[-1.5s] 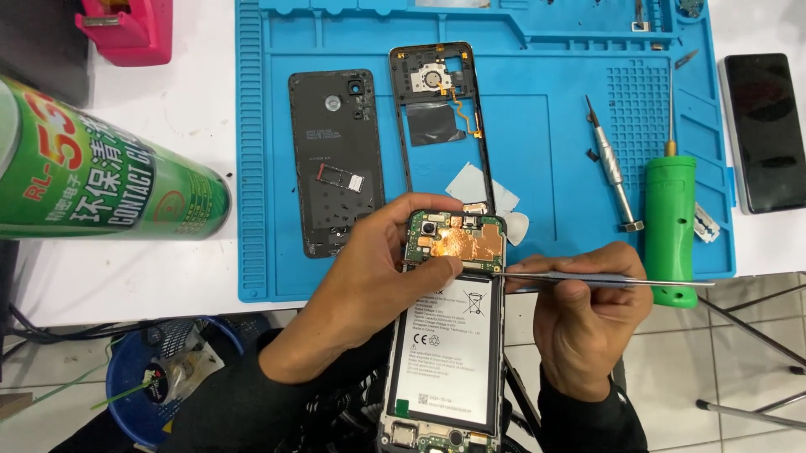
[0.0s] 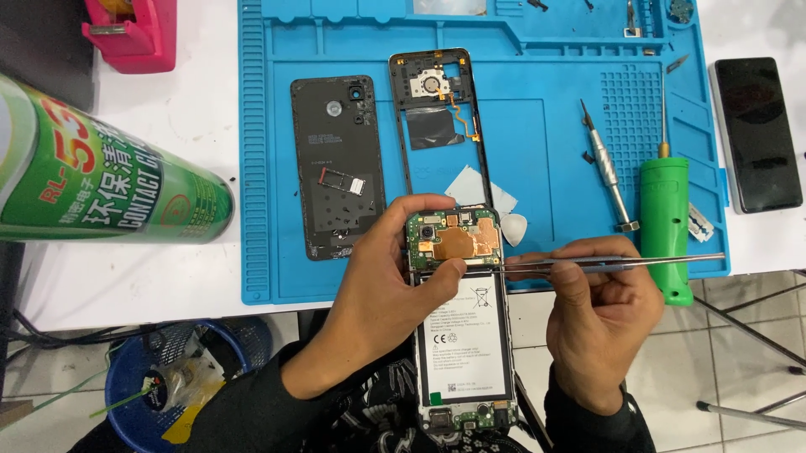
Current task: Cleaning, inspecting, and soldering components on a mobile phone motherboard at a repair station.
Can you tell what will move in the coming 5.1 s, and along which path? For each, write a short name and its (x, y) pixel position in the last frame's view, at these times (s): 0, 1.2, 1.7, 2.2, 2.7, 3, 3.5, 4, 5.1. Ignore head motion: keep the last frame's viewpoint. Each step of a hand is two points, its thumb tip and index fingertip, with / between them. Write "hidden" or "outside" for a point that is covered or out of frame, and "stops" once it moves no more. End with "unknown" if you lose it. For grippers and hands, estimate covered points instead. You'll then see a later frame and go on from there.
grey metal tweezers: (609, 262) (586, 254) (595, 260) (583, 257) (628, 286) (621, 278) (615, 279) (597, 261) (642, 336)
right hand: (558, 258)/(562, 256) (551, 247)/(562, 265) (554, 250)/(559, 267) (556, 245)/(560, 268) (598, 266)/(581, 282) (589, 259)/(572, 274) (577, 259)/(560, 275) (564, 252)/(548, 271) (592, 328)/(583, 298)

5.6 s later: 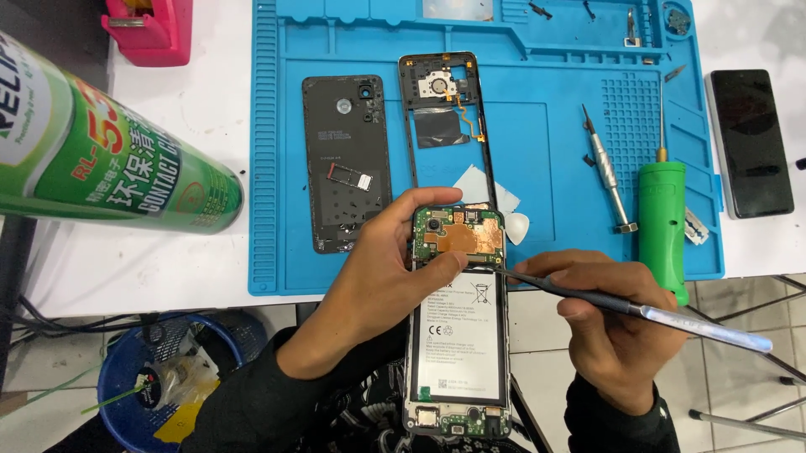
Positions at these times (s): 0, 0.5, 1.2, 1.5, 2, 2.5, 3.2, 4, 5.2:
opened phone with exposed motherboard and battery: (457, 320) (453, 323) (446, 323) (441, 324) (440, 325) (444, 322) (453, 322) (457, 323) (463, 320)
grey metal tweezers: (623, 307) (624, 271) (602, 232) (596, 228) (620, 245) (703, 264) (523, 261) (694, 211) (741, 33)
left hand: (464, 255)/(467, 200) (465, 253)/(470, 203) (463, 255)/(469, 210) (480, 269)/(467, 217) (473, 253)/(467, 215) (474, 251)/(466, 212) (465, 256)/(467, 213) (468, 248)/(466, 207) (473, 266)/(473, 219)
right hand: (565, 300)/(562, 276) (568, 274)/(564, 257) (571, 228)/(550, 241) (565, 222)/(550, 243) (594, 243)/(569, 236) (656, 247)/(629, 249) (499, 268)/(495, 255) (667, 225)/(609, 220) (712, 45)/(705, 43)

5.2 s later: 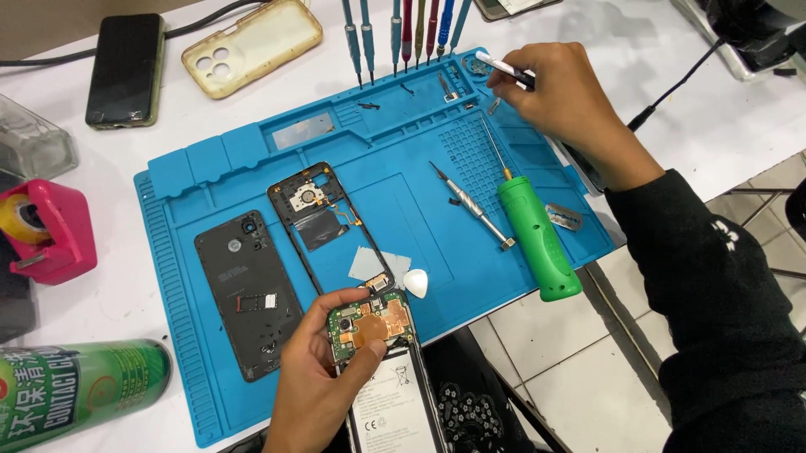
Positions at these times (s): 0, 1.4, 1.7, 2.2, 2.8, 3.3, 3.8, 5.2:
opened phone with exposed motherboard and battery: (388, 393) (378, 374) (379, 374) (378, 375) (377, 375) (370, 387) (373, 386) (369, 381)
grey metal tweezers: (509, 70) (496, 44) (496, 45) (498, 45) (502, 36) (482, 224) (449, 266) (462, 270)
left hand: (378, 339)/(369, 295) (377, 338)/(362, 299) (378, 339)/(362, 300) (377, 337)/(362, 299) (378, 336)/(362, 296) (357, 318)/(359, 280) stops
right hand: (495, 85)/(490, 86) (474, 43)/(481, 45) (474, 45)/(481, 45) (474, 48)/(481, 47) (494, 30)/(497, 35) (487, 216)/(482, 203) (454, 265)/(455, 255) (462, 270)/(456, 265)

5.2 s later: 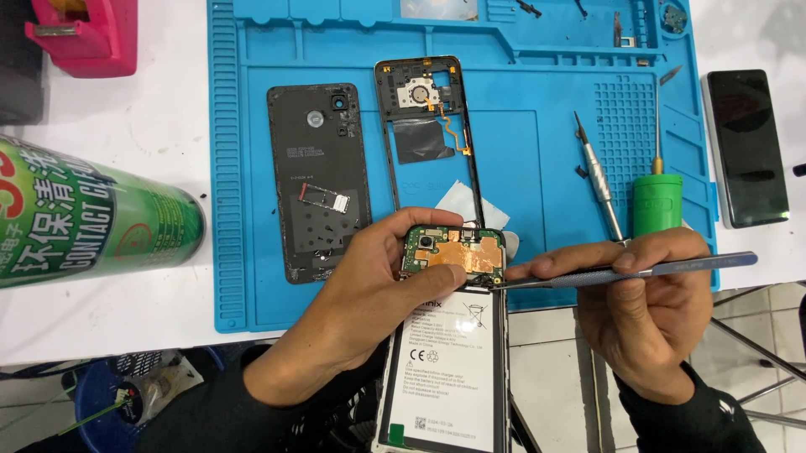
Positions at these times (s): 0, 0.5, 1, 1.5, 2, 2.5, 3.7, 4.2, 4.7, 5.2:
grey metal tweezers: (620, 273) (613, 268) (617, 277) (622, 284) (623, 288) (624, 289) (628, 297) (625, 344) (645, 337) (639, 312)
right hand: (624, 275)/(609, 263) (621, 268)/(600, 260) (617, 279)/(588, 274) (614, 286)/(574, 281) (627, 293)/(632, 286) (632, 295)/(638, 293) (633, 302)/(638, 298) (622, 366)/(631, 365) (632, 370)/(630, 337) (626, 317)/(642, 293)

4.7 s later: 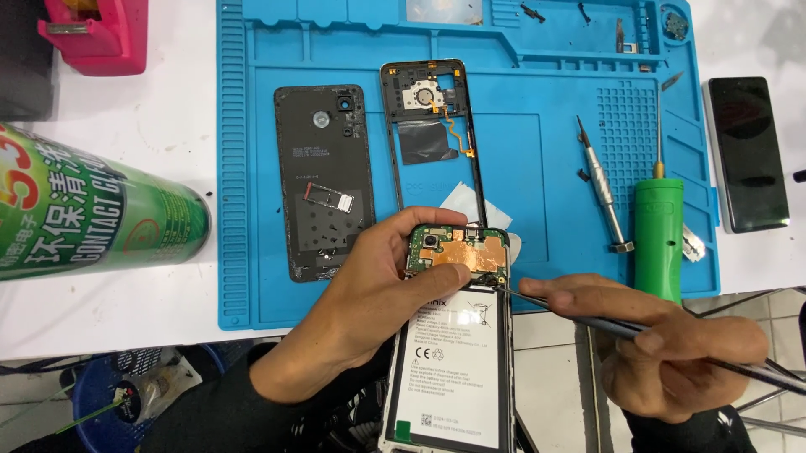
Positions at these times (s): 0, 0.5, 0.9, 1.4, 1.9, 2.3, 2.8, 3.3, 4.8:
grey metal tweezers: (649, 337) (643, 312) (636, 322) (623, 353) (591, 370) (595, 372) (697, 246) (690, 308) (624, 286)
right hand: (636, 370)/(634, 336) (630, 317)/(645, 294) (641, 340)/(595, 309) (594, 368)/(585, 336) (589, 392)/(588, 378) (584, 400)/(592, 378) (723, 251)/(717, 235) (714, 323)/(710, 302) (643, 290)/(638, 269)

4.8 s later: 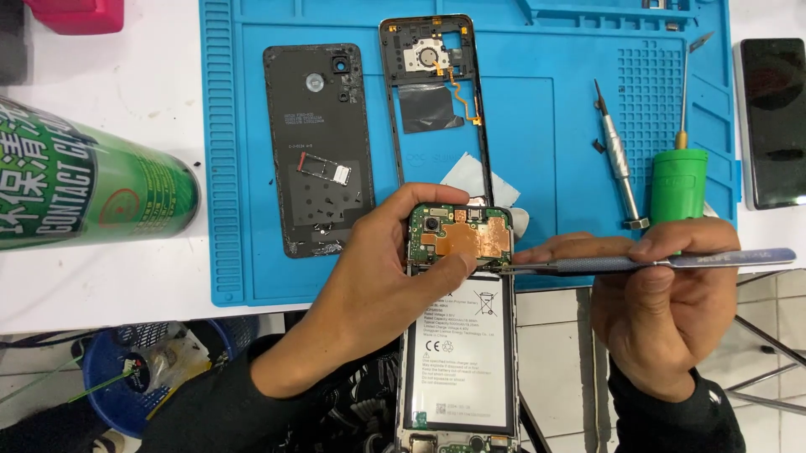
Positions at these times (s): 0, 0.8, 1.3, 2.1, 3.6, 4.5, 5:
opened phone with exposed motherboard and battery: (458, 330) (459, 330) (460, 329) (467, 269) (534, 240) stops
grey metal tweezers: (636, 264) (639, 302) (648, 312) (765, 346) (802, 366) (253, 416) (202, 385)
left hand: (473, 253)/(472, 206) (472, 250)/(473, 205) (474, 247)/(473, 205) (542, 219)/(485, 149) (622, 261)/(599, 219) (260, 402)/(289, 414) (209, 387)/(242, 391)
right hand: (658, 269)/(652, 246) (648, 312)/(652, 289) (593, 340)/(525, 276) outside/(799, 341) outside unknown

